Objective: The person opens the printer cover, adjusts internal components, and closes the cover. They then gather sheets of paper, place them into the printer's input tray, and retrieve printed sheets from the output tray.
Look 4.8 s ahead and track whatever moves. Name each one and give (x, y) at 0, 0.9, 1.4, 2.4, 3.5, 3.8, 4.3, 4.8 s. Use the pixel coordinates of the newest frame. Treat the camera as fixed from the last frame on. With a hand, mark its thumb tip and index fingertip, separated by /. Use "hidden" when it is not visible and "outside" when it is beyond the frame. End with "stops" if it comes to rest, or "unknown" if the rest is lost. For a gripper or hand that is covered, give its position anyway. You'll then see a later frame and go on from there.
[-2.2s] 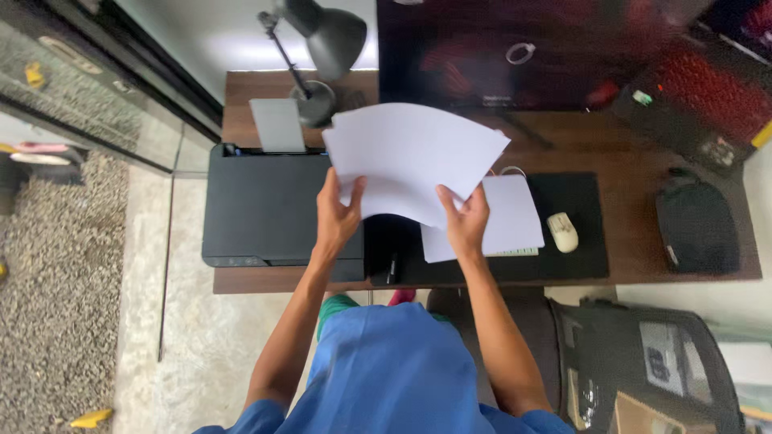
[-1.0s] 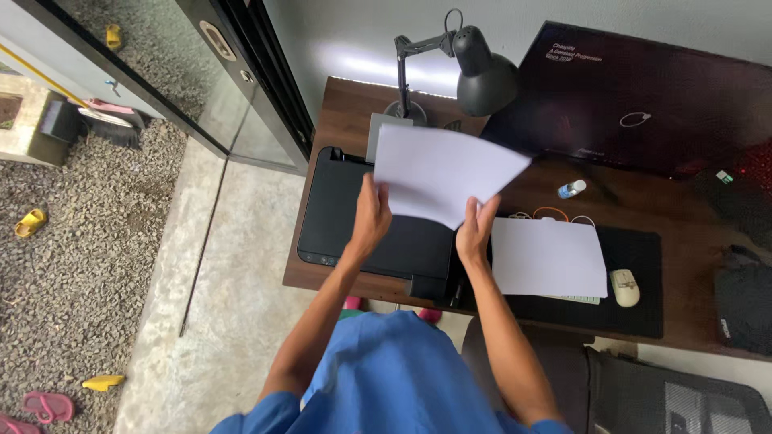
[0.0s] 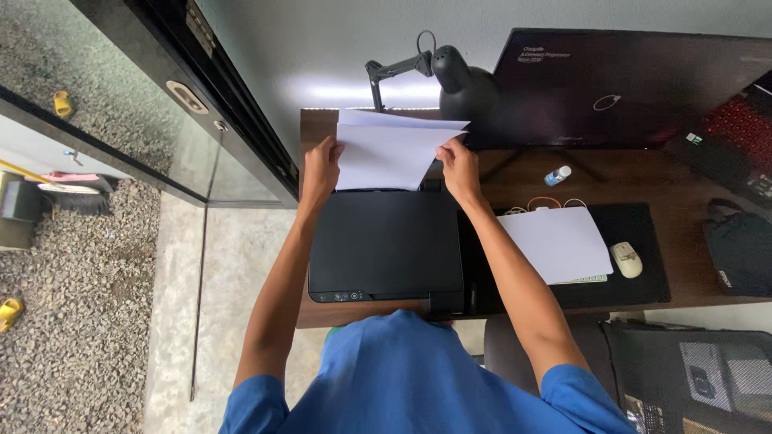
left hand: (342, 146)/(339, 146) (337, 157)/(334, 156) (338, 171)/(335, 169) (342, 185)/(335, 185) (335, 184)/(332, 180) (335, 182)/(333, 180) (329, 188)/(331, 161) (318, 190)/(313, 165)
right hand: (440, 149)/(439, 148) (422, 147)/(426, 148) (419, 163)/(421, 157) (414, 185)/(420, 186) (423, 184)/(425, 185) (423, 183)/(425, 185) (421, 183)/(415, 161) (435, 185)/(440, 161)

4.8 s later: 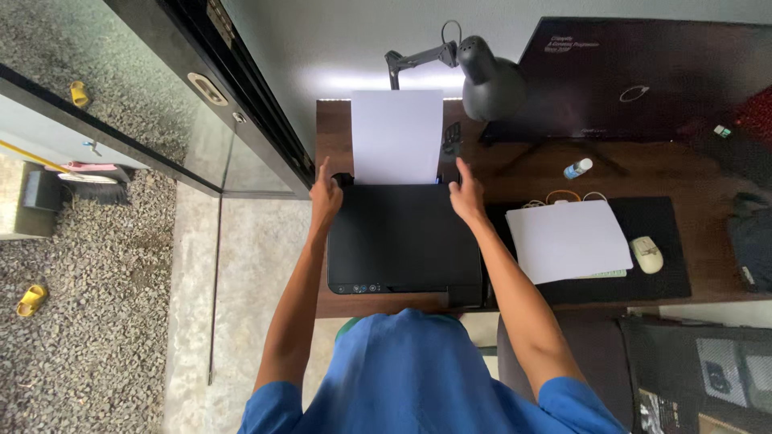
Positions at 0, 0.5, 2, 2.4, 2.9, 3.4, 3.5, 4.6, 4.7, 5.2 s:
black printer output tray: hidden hidden (404, 315) (401, 337) (403, 339) (398, 333) (399, 332) stops
left hand: (333, 187)/(328, 162) (338, 248)/(328, 232) (353, 276)/(342, 251) (351, 282)/(340, 255) (351, 281)/(340, 254) (351, 278)/(340, 252) (353, 277)/(341, 252) (355, 273)/(343, 247) (355, 273)/(344, 247) (359, 279)/(348, 253)
right hand: (453, 182)/(459, 157) (441, 279)/(442, 280) (401, 299)/(397, 301) (400, 344)/(399, 344) (402, 340)/(399, 347) (402, 335)/(402, 340) (402, 345)/(403, 344) (408, 361)/(412, 350) (409, 359)/(412, 349) (406, 366)/(408, 355)

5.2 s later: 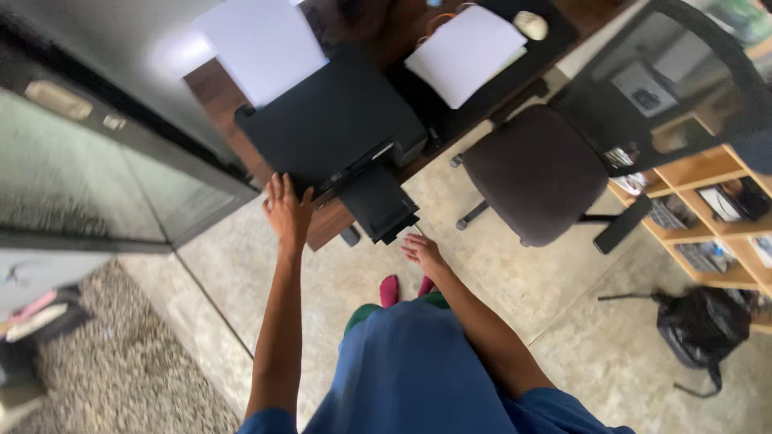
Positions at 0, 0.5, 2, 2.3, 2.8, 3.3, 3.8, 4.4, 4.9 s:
left hand: (309, 190)/(284, 175) (365, 207)/(358, 189) (718, 242)/(729, 227) outside outside outside outside outside outside
right hand: (406, 237)/(404, 231) (485, 281)/(483, 275) (730, 360)/(718, 357) outside outside outside outside outside outside

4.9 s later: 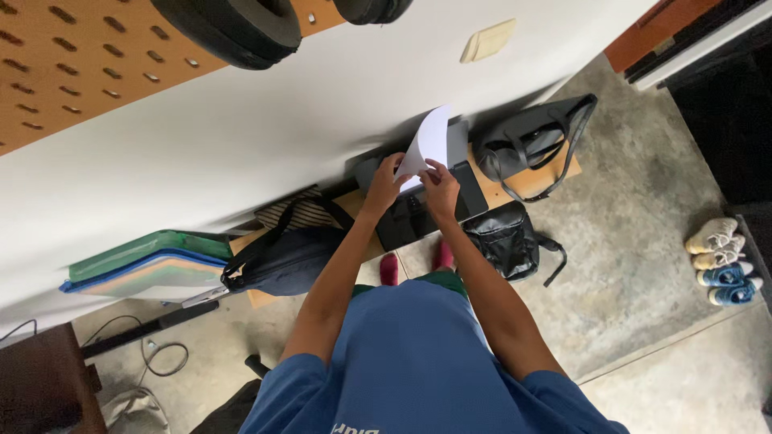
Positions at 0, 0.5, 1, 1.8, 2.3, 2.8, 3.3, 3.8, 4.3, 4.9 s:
stack of white paper sheets: (425, 149) (436, 165) (430, 164) (426, 154) (420, 143) (426, 161) (422, 162) (423, 158) stops
left hand: (410, 174)/(403, 155) (418, 187)/(418, 166) (389, 162)/(388, 158) (388, 151)/(388, 147) (404, 180)/(400, 177) (386, 153)/(370, 150) (380, 154)/(373, 158) (381, 155)/(379, 150) (399, 183)/(397, 179) (409, 187)/(398, 163)
right hand: (421, 173)/(427, 161) (422, 187)/(428, 176) (442, 202)/(471, 185) (430, 182)/(434, 168) (423, 161)/(422, 167) (432, 195)/(433, 196) (426, 193)/(429, 194) (427, 187)/(447, 172) (421, 169)/(419, 174) (417, 173)/(422, 179)

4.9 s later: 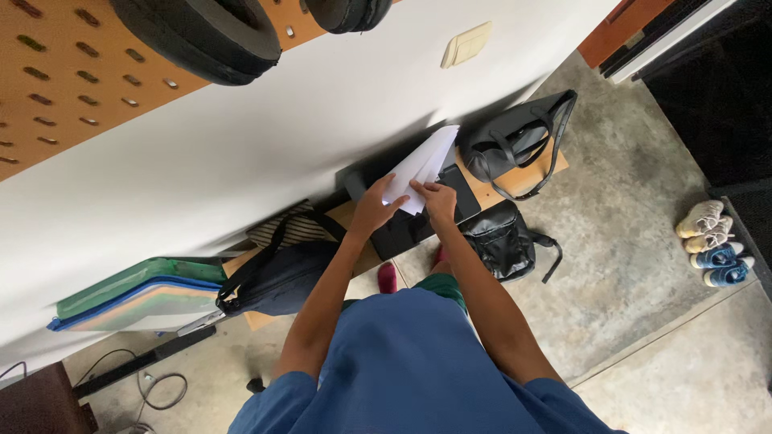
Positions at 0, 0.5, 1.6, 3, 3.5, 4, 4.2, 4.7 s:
left hand: (406, 198)/(392, 175) (369, 162)/(366, 161) (382, 176)/(382, 176) (389, 168)/(380, 162) (405, 193)/(397, 184) (396, 191)/(395, 185) (383, 176)/(380, 174) (367, 168)/(365, 166)
right hand: (413, 183)/(418, 187) (432, 208)/(447, 191) (418, 179)/(418, 180) (434, 214)/(429, 203) (400, 187)/(406, 186) (404, 185)/(408, 184) (411, 191)/(416, 192) (432, 215)/(465, 207)

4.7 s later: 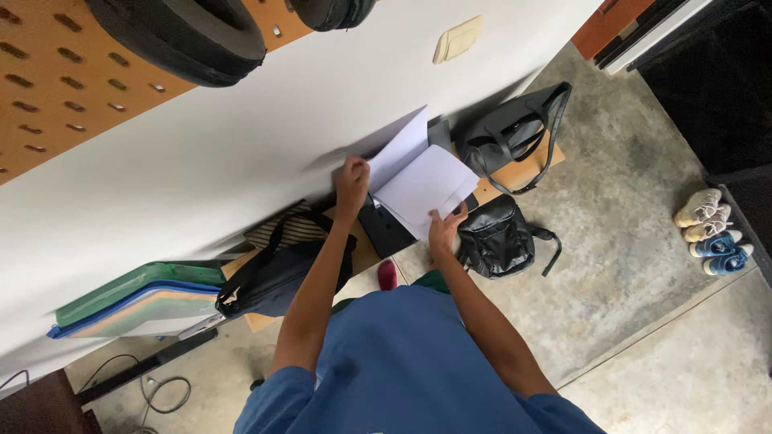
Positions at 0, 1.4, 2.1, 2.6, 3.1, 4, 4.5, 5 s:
stack of white paper sheets: (417, 177) (419, 172) (391, 173) (381, 216) outside outside outside outside
left hand: (367, 165)/(365, 163) (390, 163)/(383, 164) (369, 193)/(364, 193) (355, 251)/(348, 255) outside outside outside outside
right hand: (431, 212)/(463, 204) (445, 158)/(447, 154) (419, 170)/(424, 172) (402, 210)/(399, 201) (325, 419)/(311, 409) outside outside outside

